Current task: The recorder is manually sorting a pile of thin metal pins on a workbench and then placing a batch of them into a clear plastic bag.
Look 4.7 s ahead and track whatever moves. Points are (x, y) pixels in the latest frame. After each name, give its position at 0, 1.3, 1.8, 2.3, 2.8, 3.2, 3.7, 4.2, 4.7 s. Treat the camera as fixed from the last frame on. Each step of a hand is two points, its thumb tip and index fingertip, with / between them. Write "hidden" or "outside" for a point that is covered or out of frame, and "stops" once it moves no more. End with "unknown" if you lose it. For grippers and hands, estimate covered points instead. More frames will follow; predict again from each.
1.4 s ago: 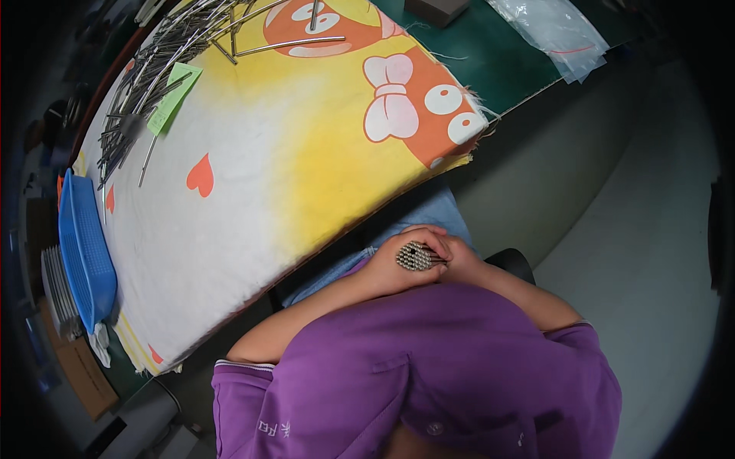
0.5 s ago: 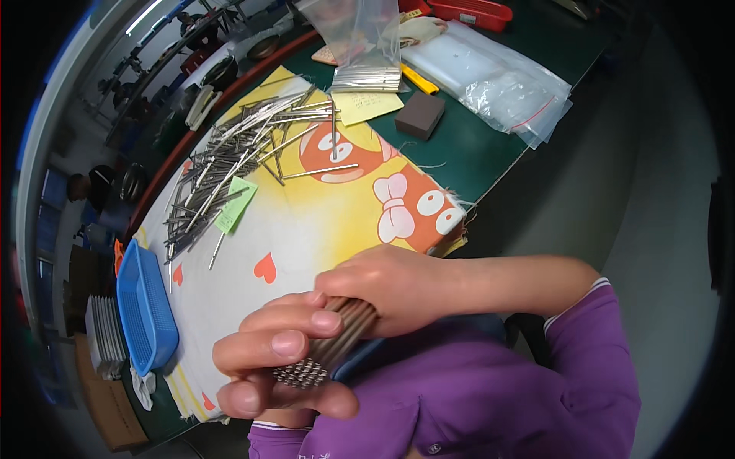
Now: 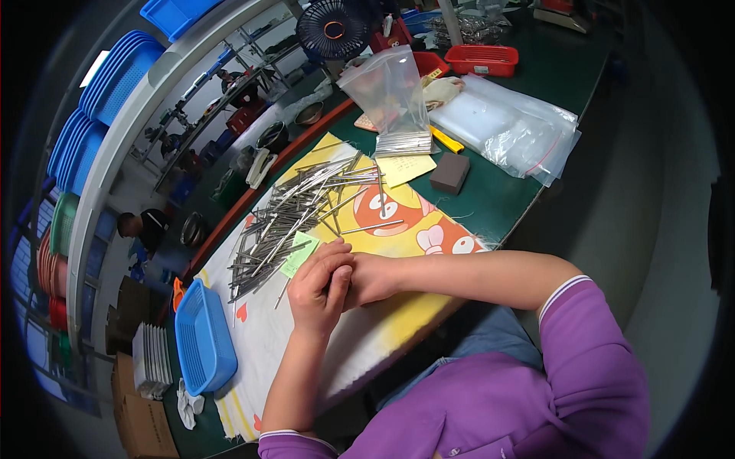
bundle of thin metal pins: hidden (367, 295) (348, 264) (383, 325) (483, 360) (481, 358) (481, 355) (476, 348) (326, 297)
left hand: (348, 267)/(342, 250) (343, 267)/(381, 305) (366, 272)/(350, 235) (421, 331)/(411, 327) (499, 371)/(500, 360) (495, 368)/(496, 358) (496, 363)/(496, 354) (494, 357)/(493, 348) (378, 293)/(339, 271)
right hand: (335, 309)/(328, 298) (364, 285)/(352, 279) (350, 301)/(342, 283) (396, 352)/(374, 330) (486, 373)/(474, 355) (487, 372)/(475, 355) (487, 371)/(477, 356) (482, 366)/(472, 351) (349, 313)/(334, 300)

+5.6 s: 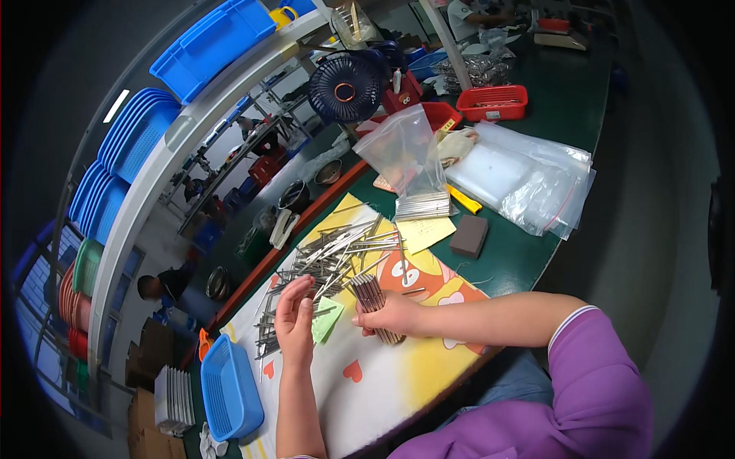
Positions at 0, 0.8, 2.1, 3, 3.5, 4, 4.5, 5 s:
bundle of thin metal pins: (376, 308) (375, 311) (409, 246) (387, 280) (376, 298) (352, 312) (376, 316) (374, 319)
clear plastic bag containing pins: (409, 164) (403, 177) (392, 199) (398, 202) stops
left hand: (313, 294)/(311, 275) (348, 173)/(346, 170) (367, 213)/(360, 182) (360, 295)/(339, 267) (406, 326)/(391, 302) (370, 321)/(373, 325) (335, 350)/(354, 313) (378, 320)/(382, 308)
right hand: (352, 324)/(361, 322) (349, 322)/(359, 321) (396, 235)/(401, 247) (363, 300)/(367, 296) (359, 324)/(353, 300) (376, 302)/(342, 298) (365, 341)/(367, 329) (364, 363)/(361, 362)

